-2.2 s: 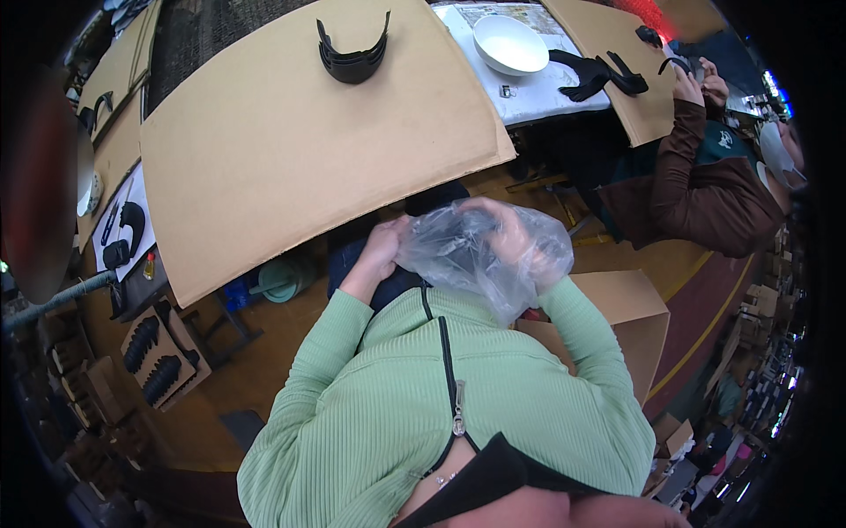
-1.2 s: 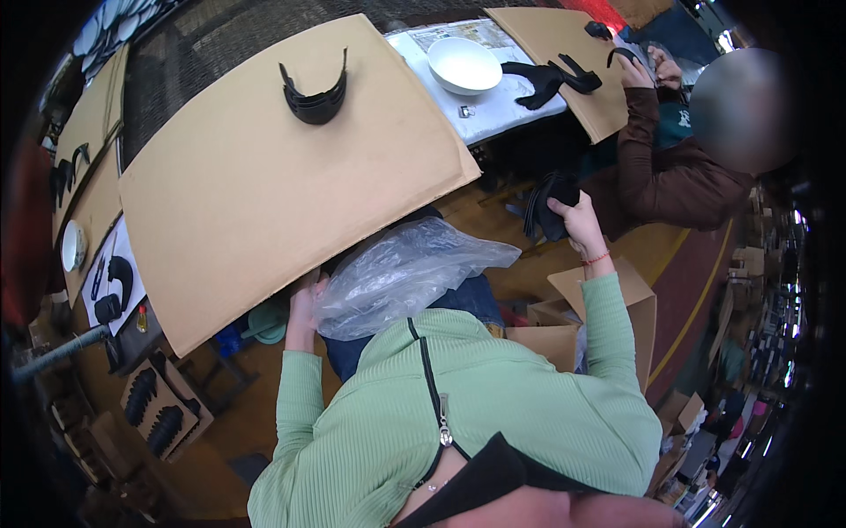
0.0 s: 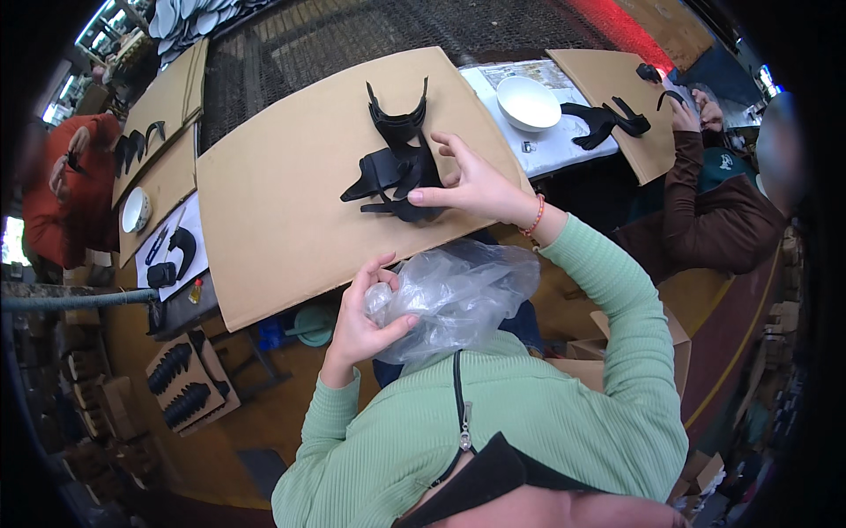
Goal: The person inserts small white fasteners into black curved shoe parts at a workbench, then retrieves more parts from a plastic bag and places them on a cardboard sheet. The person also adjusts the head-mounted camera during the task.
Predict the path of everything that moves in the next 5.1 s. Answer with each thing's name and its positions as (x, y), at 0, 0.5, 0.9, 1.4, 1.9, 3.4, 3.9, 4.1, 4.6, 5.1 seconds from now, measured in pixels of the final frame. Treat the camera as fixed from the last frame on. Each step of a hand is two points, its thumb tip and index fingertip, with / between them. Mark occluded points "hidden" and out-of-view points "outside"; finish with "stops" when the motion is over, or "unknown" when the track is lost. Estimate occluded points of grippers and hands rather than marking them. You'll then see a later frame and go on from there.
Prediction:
clear plastic bag: (452, 297) (477, 286) (555, 311) (692, 393) (650, 362) hidden hidden hidden hidden hidden
bunch of black curved shoe parts: (397, 181) (397, 181) (397, 181) (397, 181) (397, 181) (385, 191) (372, 201) (365, 196) (361, 202) (357, 203)
left hand: (416, 319)/(396, 259) (428, 299)/(415, 254) (499, 334)/(500, 297) (437, 269)/(443, 238) (416, 254)/(420, 229) (369, 192)/(370, 173) (351, 211)/(363, 186) (336, 200)/(349, 178) (339, 198)/(346, 181) (356, 232)/(327, 193)
right hand: (414, 201)/(434, 136) (462, 231)/(470, 173) (497, 329)/(500, 284) (679, 392)/(684, 406) (618, 347)/(624, 345) (469, 167)/(462, 155) (393, 175)/(387, 164) (394, 170)/(380, 159) (410, 152)/(415, 148) (379, 179)/(368, 167)

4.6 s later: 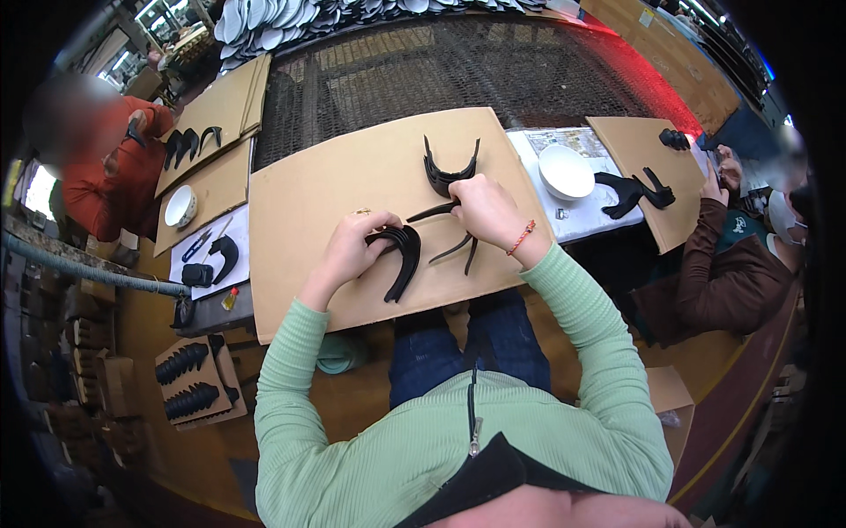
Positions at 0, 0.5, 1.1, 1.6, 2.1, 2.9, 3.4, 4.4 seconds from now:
bunch of black curved shoe parts: (407, 247) (404, 247) (380, 235) (383, 248) stops
left hand: (388, 240)/(397, 225) (399, 273)/(377, 234) (403, 257)/(379, 215) (462, 359)/(479, 328) (488, 376)/(499, 365) (498, 362)/(501, 349) (494, 360)/(496, 346) (484, 388)/(492, 372)
right hand: (457, 207)/(461, 203) (427, 229)/(417, 215) (446, 268)/(430, 245) (527, 365)/(529, 352) (552, 433)/(556, 427) (601, 490)/(615, 480) (607, 496)/(609, 492) (601, 475)/(609, 466)

